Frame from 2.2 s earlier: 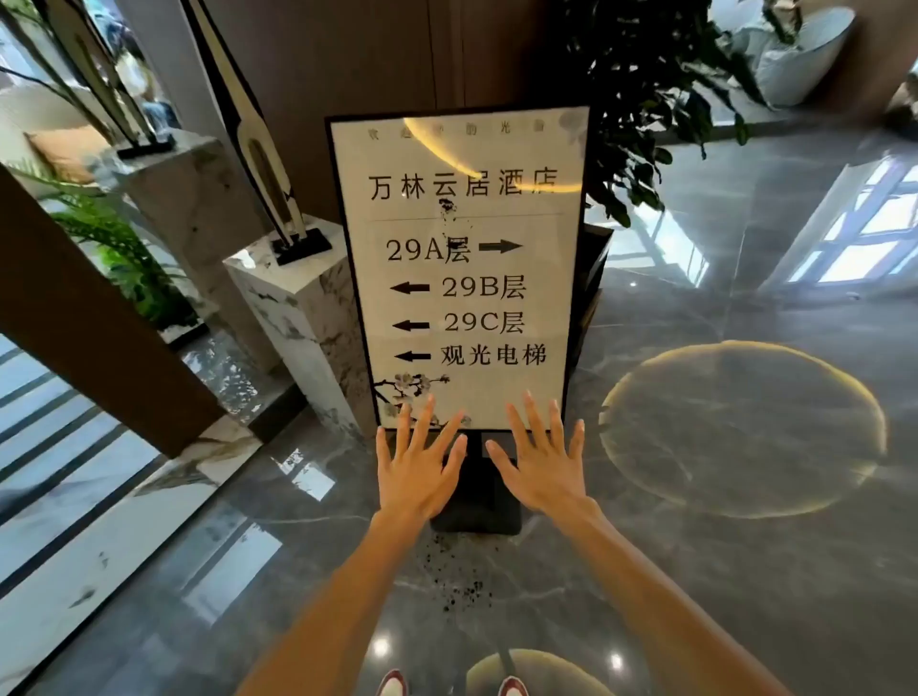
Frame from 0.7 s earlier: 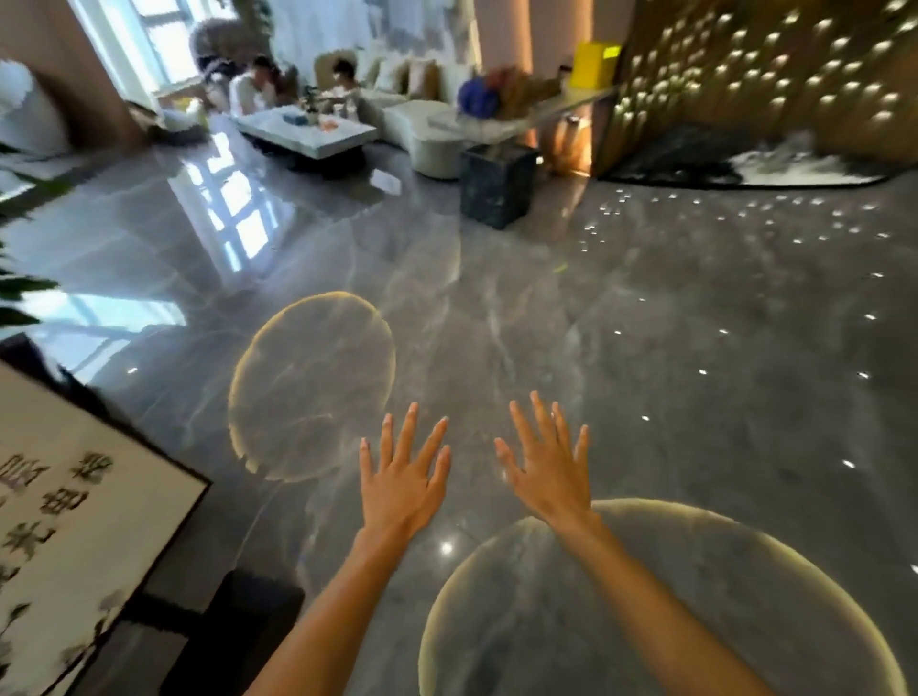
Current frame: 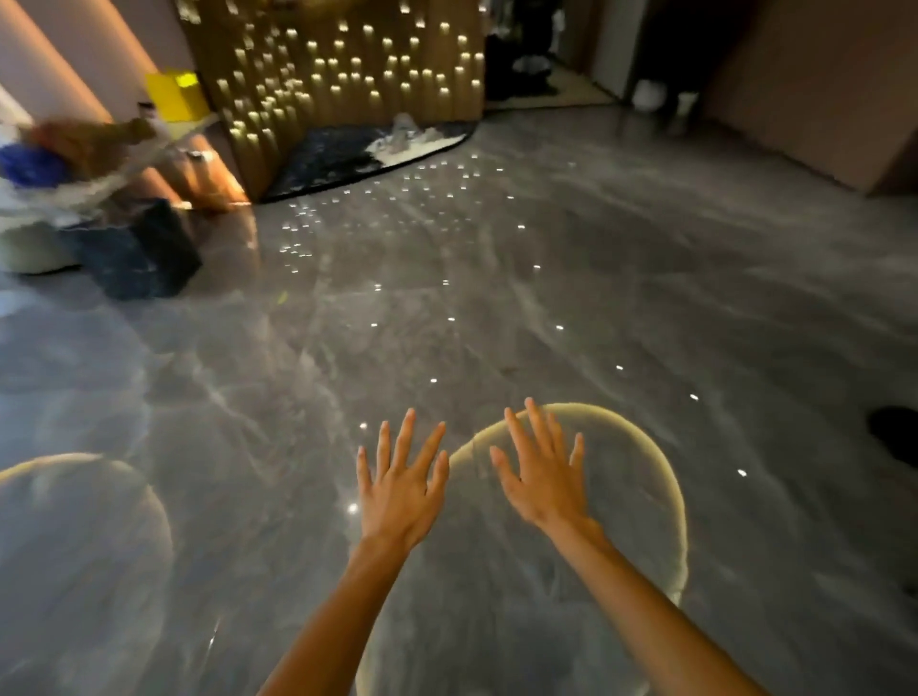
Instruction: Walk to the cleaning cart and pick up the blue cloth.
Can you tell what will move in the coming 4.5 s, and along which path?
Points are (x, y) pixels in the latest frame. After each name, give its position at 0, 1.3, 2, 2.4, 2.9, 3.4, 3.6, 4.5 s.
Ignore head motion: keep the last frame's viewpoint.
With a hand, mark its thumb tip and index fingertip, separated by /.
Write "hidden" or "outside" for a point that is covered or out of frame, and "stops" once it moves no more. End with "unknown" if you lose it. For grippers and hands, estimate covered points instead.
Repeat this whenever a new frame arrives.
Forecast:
left hand: (442, 455)/(437, 420) outside outside outside outside outside outside outside
right hand: (496, 446)/(511, 409) outside outside outside outside outside unknown

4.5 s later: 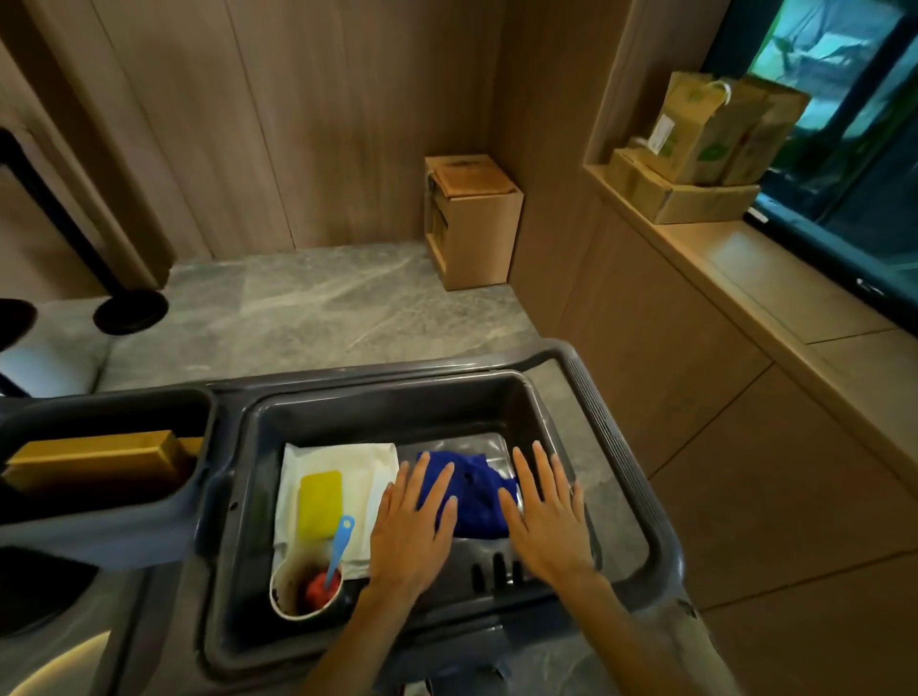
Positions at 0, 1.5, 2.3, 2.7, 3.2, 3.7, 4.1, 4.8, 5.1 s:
blue cloth: (472, 494) (457, 491) (454, 483) (450, 472) (456, 424) (445, 340) (427, 276) (339, 326) (273, 382)
left hand: (449, 497)/(441, 459) (440, 499)/(429, 474) (433, 482)/(427, 477) (428, 477)/(424, 472) (425, 426)/(423, 419) (408, 336)/(405, 335) (377, 270)/(375, 264) (282, 337)/(280, 326) (204, 410)/(201, 391)
right hand: (504, 490)/(523, 447) (491, 508)/(488, 479) (489, 489)/(486, 473) (490, 480)/(484, 462) (494, 426)/(486, 407) (485, 332)/(477, 320) (471, 263)/(464, 251) (381, 297)/(366, 290) (321, 340)/(303, 333)

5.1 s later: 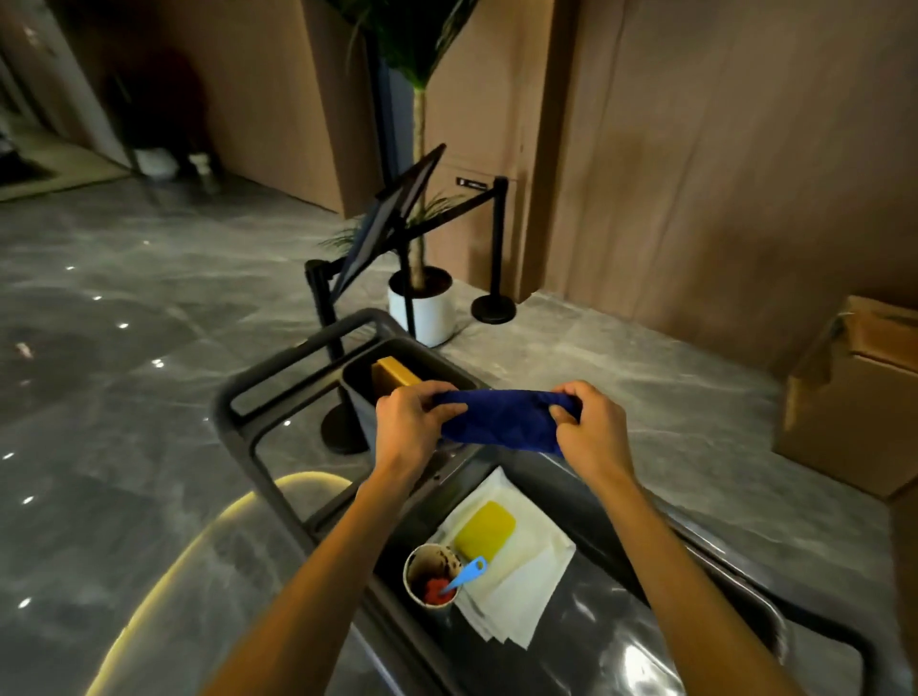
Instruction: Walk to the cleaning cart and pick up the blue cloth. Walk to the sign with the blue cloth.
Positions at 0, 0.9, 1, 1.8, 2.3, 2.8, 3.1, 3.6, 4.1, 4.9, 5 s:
blue cloth: (505, 419) (67, 591) outside hidden hidden hidden hidden hidden hidden hidden hidden
left hand: (455, 406)/(461, 393) outside outside unknown
right hand: (562, 414)/(553, 399) (162, 526)/(146, 513) (79, 570)/(58, 559) outside unknown

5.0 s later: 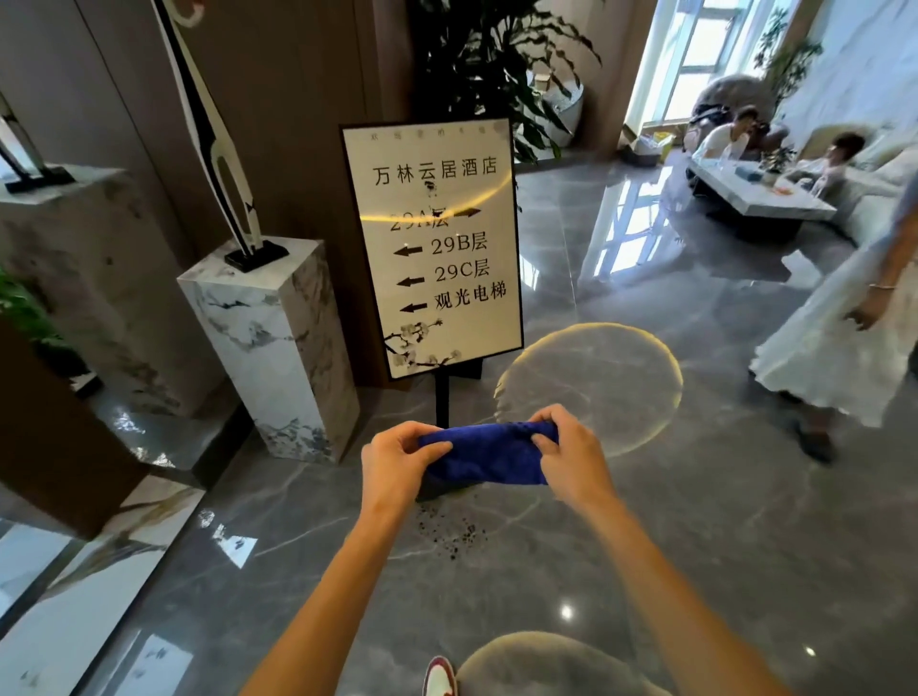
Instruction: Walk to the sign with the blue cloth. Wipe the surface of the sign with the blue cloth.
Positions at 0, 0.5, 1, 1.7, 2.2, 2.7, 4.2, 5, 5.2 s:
blue cloth: (488, 452) (459, 349) (462, 311) (492, 259) (484, 262) (470, 251) (467, 166) (451, 207) (490, 175)
left hand: (446, 445)/(446, 436) (425, 341)/(424, 333) (432, 307)/(430, 299) (477, 257)/(469, 248) (482, 245)/(474, 238) (456, 246)/(450, 237) (369, 217)/(358, 200) (371, 211)/(361, 195) (371, 209)/(360, 193)
right hand: (538, 436)/(529, 432) (499, 339)/(489, 331) (493, 300)/(487, 289) (511, 253)/(510, 243) (505, 265)/(483, 283) (486, 241)/(470, 248) (455, 176)/(470, 148) (448, 228)/(442, 194) (481, 181)/(493, 162)

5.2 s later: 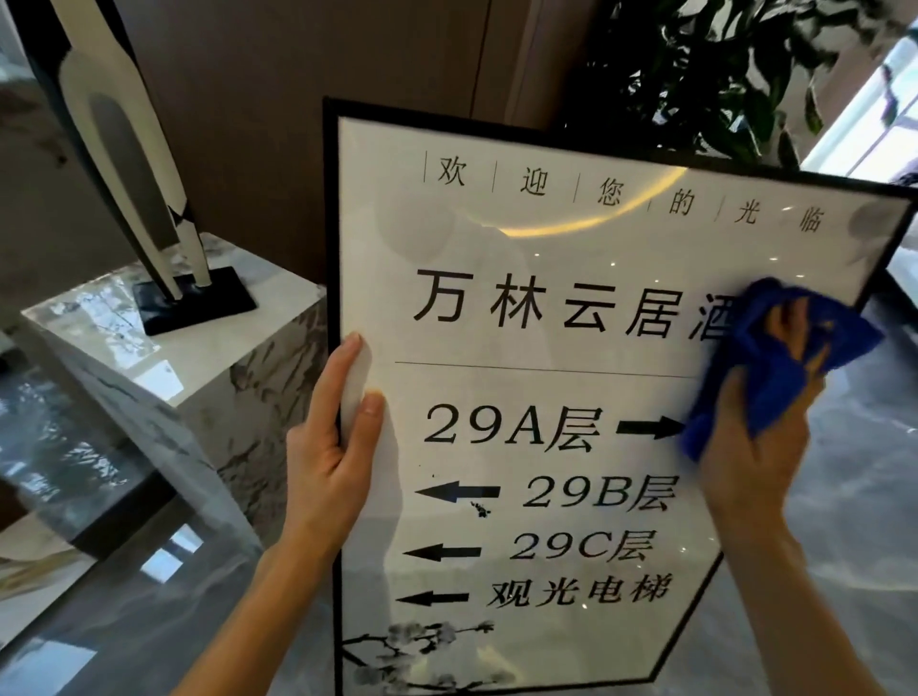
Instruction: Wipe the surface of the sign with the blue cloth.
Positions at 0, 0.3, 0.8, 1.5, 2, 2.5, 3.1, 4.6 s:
blue cloth: (775, 356) (698, 276) (465, 264) (710, 260) (426, 392) (751, 324) (591, 354) (590, 445)
left hand: (378, 394)/(360, 335) (372, 403)/(356, 341) (372, 399)/(345, 337) (364, 404)/(341, 339) (361, 421)/(336, 343) (365, 422)/(343, 368) (359, 458)/(329, 406) (354, 490)/(334, 450)
right hand: (737, 365)/(792, 317) (650, 261)/(752, 204) (435, 323)/(445, 214) (643, 261)/(743, 179) (407, 437)/(377, 371) (702, 357)/(734, 282) (535, 377)/(580, 302) (524, 435)/(571, 387)

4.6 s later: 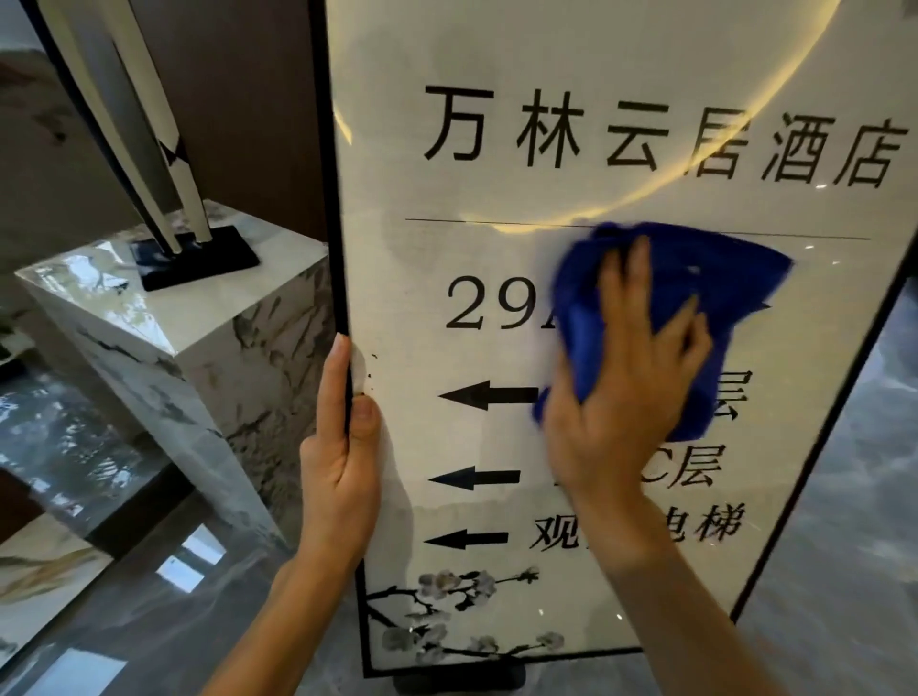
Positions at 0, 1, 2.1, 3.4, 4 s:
blue cloth: (650, 319) (847, 311) (637, 426) (601, 508) (589, 553)
left hand: (369, 401)/(344, 346) (363, 396)/(339, 339) (364, 448)/(334, 389) (373, 493)/(350, 442) (372, 543)/(378, 509)
right hand: (566, 322)/(622, 250) (781, 343)/(834, 272) (602, 468)/(623, 389) (570, 529)/(581, 481) (544, 572)/(572, 523)

